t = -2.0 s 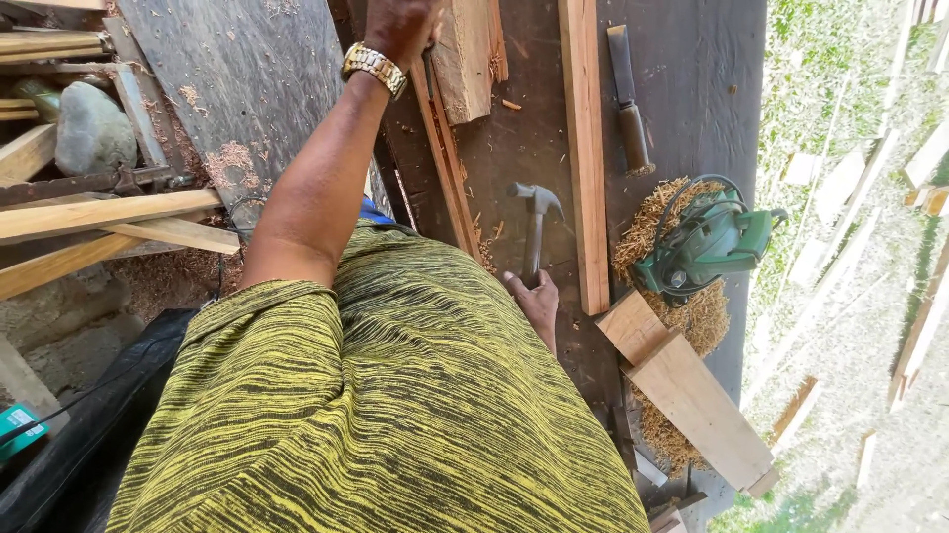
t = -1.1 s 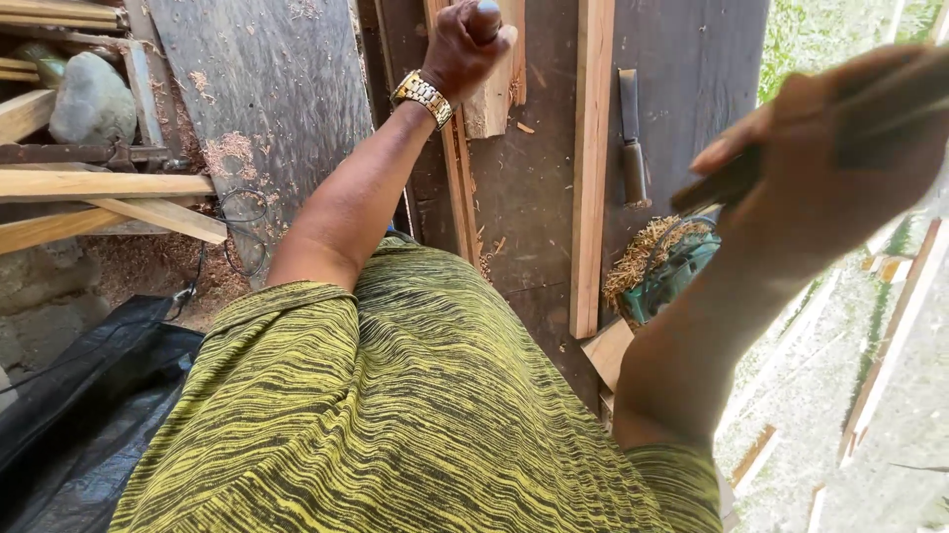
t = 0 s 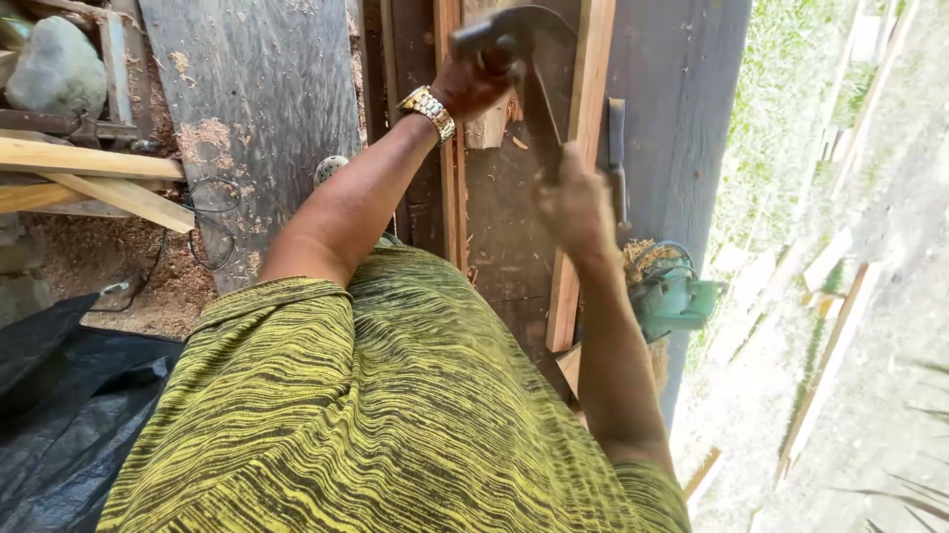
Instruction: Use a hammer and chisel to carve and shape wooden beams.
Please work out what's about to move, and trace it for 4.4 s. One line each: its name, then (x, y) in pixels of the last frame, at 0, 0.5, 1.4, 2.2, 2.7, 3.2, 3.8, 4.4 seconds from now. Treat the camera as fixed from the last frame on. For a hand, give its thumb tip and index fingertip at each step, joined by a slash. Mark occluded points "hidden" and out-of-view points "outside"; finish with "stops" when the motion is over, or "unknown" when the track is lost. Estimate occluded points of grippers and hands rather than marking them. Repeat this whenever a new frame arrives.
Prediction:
claw hammer with dark handle: (540, 104) (887, 123) (662, 91) (535, 255) (510, 262) stops
narrow chisel with brown wooden handle: (489, 68) (492, 63) (491, 65) (468, 77) (471, 39) (464, 60) (461, 63) (463, 46)
left hand: (519, 65)/(512, 60) (523, 63)/(493, 65) (526, 67)/(493, 68) (506, 88)/(485, 90) (505, 24)/(496, 43) (492, 18)/(473, 40) (485, 22)/(471, 47) (499, 24)/(482, 49)
right hand: (575, 161)/(600, 153) (754, 124)/(776, 114) (585, 144)/(617, 145) (507, 283)/(520, 291) (489, 289)/(499, 292) stops

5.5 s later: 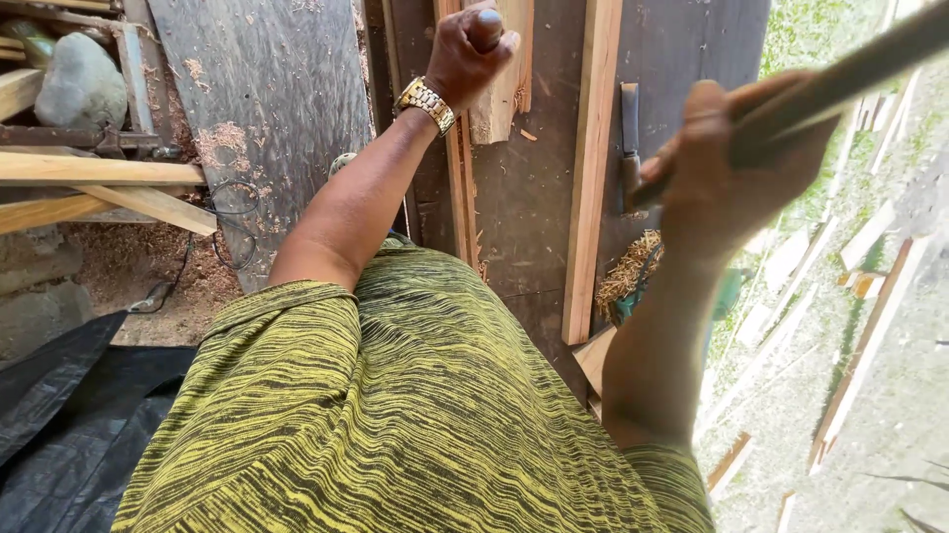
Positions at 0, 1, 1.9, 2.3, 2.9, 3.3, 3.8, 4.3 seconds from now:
claw hammer with dark handle: (838, 83) (541, 87) (516, 102) (794, 70) (580, 190) (533, 276) stops
narrow chisel with brown wooden handle: (477, 44) (485, 51) (481, 53) (479, 54) (492, 168) (462, 49) (419, 96) (316, 180)
left hand: (512, 33)/(494, 41) (515, 48)/(501, 50) (513, 66)/(507, 61) (520, 59)/(495, 65) (518, 159)/(497, 155) (493, 72)/(479, 75) (462, 117)/(481, 74) (328, 195)/(333, 190)
right hand: (698, 97)/(728, 96) (588, 136)/(608, 113) (539, 171)/(553, 151) (656, 112)/(684, 112) (540, 228)/(554, 236) (509, 310)/(516, 311) (501, 304)/(510, 304) (495, 304)/(504, 308)

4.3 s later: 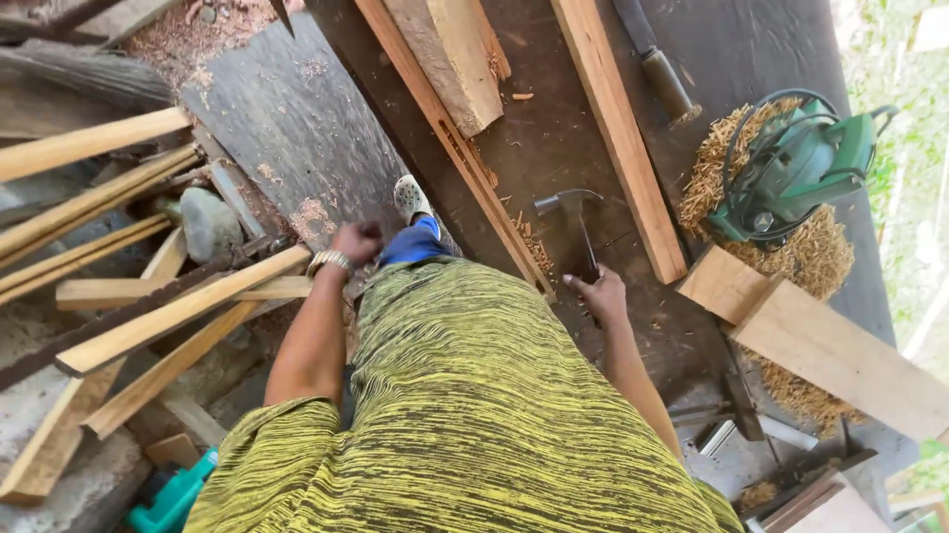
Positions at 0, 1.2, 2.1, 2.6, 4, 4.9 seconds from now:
claw hammer with dark handle: (580, 240) (587, 236) (580, 269) stops
narrow chisel with brown wooden handle: (365, 232) (358, 277) (166, 226) (137, 217) (145, 150) (370, 279)
left hand: (379, 241)/(382, 234) (375, 281)/(370, 274) (183, 223)/(180, 224) (157, 212)/(156, 217) (151, 171)/(150, 159) (357, 294)/(366, 284)
right hand: (564, 276)/(577, 275) (573, 275)/(605, 264) (300, 144)/(314, 132) (330, 118)/(343, 121) (322, 281)/(330, 288) (370, 395)/(378, 393)

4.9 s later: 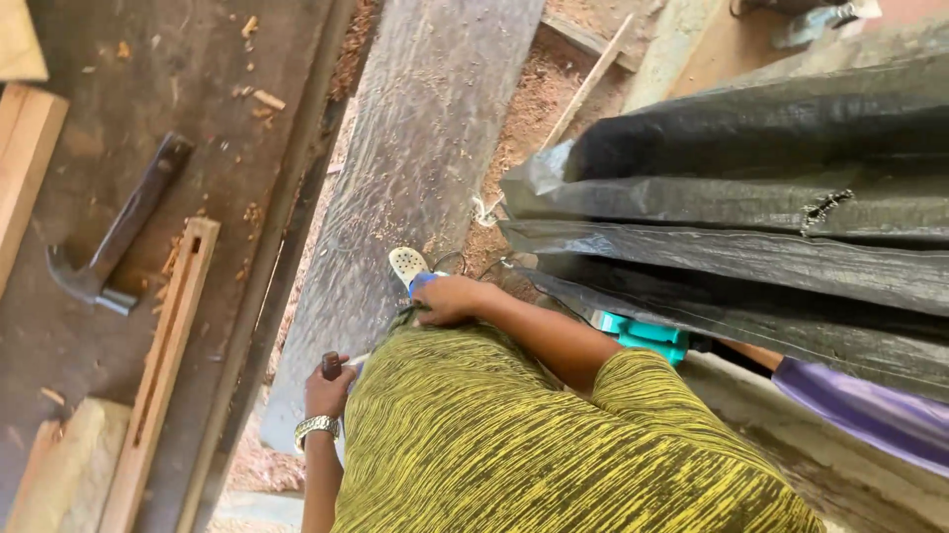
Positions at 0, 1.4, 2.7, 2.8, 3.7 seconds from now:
claw hammer with dark handle: (130, 219) (130, 219) (130, 219) (130, 219) (115, 202)
narrow chisel with brown wooden handle: (337, 364) (268, 337) (319, 380) (318, 393) outside
left hand: (355, 368)/(348, 360) (283, 347)/(279, 333) (331, 370)/(333, 366) (326, 381)/(327, 377) outside
right hand: (416, 326)/(421, 307) (291, 251)/(304, 240) (151, 213)/(125, 187) (151, 228)/(116, 202) (133, 206)/(98, 180)

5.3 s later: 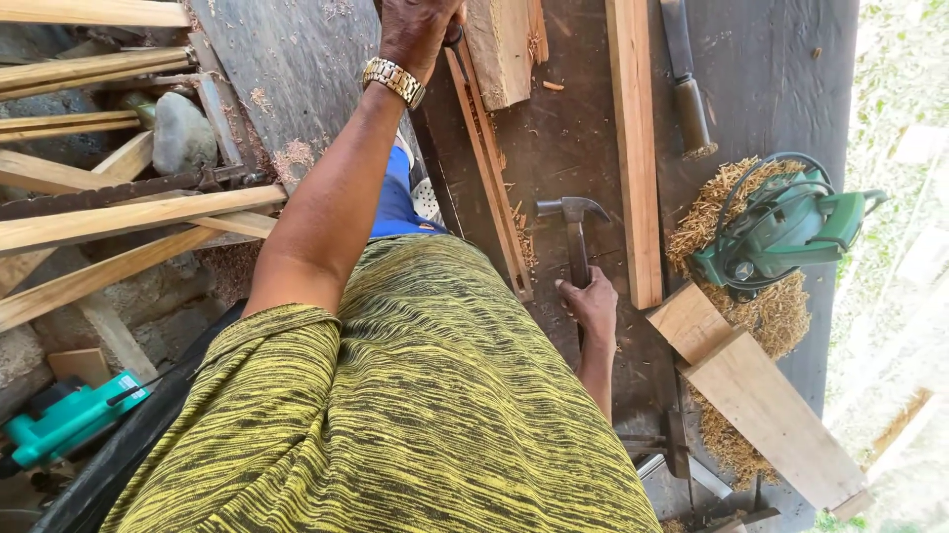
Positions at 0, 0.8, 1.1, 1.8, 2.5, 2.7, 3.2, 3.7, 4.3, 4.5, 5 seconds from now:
claw hammer with dark handle: (577, 255) (576, 260) (591, 242) (697, 68) (529, 61) outside (521, 64) (555, 40) outside outside (572, 90)
narrow chisel with brown wooden handle: (449, 33) (457, 34) (475, 15) (456, 15) (468, 20) (463, 15) (463, 41) (463, 15) (463, 20) (464, 18) (475, 67)
left hand: outside/(459, 11) outside/(472, 12) (522, 1)/(511, 10) (487, 4)/(466, 32) (514, 20)/(502, 24) (501, 0)/(480, 12) (500, 16)/(492, 10) (502, 2)/(476, 15) (499, 10)/(476, 26) (498, 9)/(470, 23) (506, 70)/(478, 80)
right hand: (560, 283)/(578, 273) (554, 281)/(571, 288) (560, 266)/(576, 270) (615, 116)/(664, 103) (537, 128)/(558, 111) (633, 15)/outside (544, 124)/(552, 95) unknown

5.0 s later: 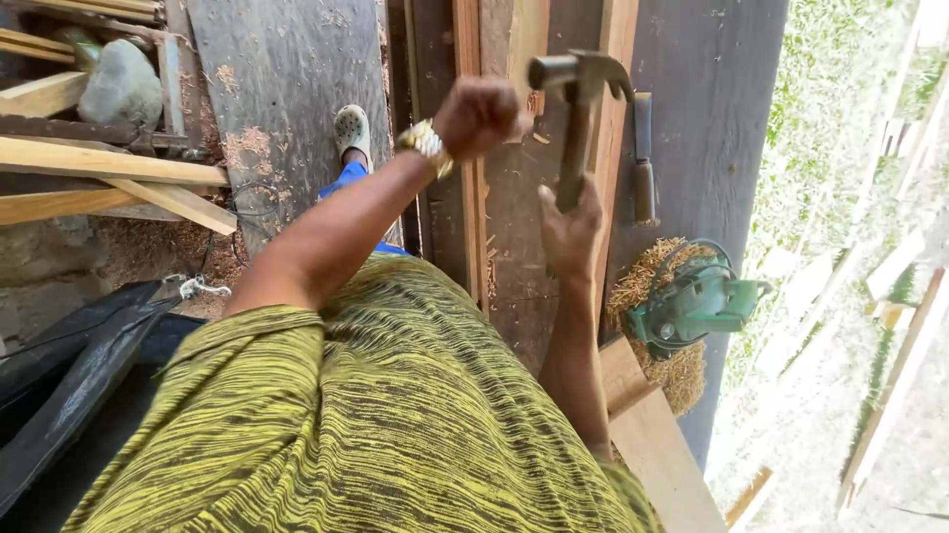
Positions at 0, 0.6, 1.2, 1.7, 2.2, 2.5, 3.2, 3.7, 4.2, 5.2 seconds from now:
claw hammer with dark handle: (575, 151) (585, 219) (582, 218) (577, 225) (581, 210) (673, 132) (544, 90) outside (579, 84) (576, 223)
narrow chisel with brown wooden handle: (497, 110) (489, 58) (477, 31) (477, 36) (510, 46) (481, 42) (492, 54) (498, 45) (496, 50) (508, 159)
left hand: (522, 119)/(497, 121) (537, 9)/(524, 29) (511, 19)/(502, 27) (509, 24)/(503, 35) (546, 40)/(511, 53) (524, 35)/(503, 48) (531, 52)/(519, 43) (538, 40)/(512, 45) (532, 57)/(516, 52) (527, 146)/(506, 143)
right hand: (541, 187)/(557, 182) (548, 242)/(560, 241) (545, 242)/(560, 240) (542, 245)/(556, 244) (547, 236)/(563, 233) (610, 174)/(639, 172) (548, 155)/(568, 139) (783, 59)/(832, 46) (568, 141)/(600, 127) (543, 239)/(558, 246)

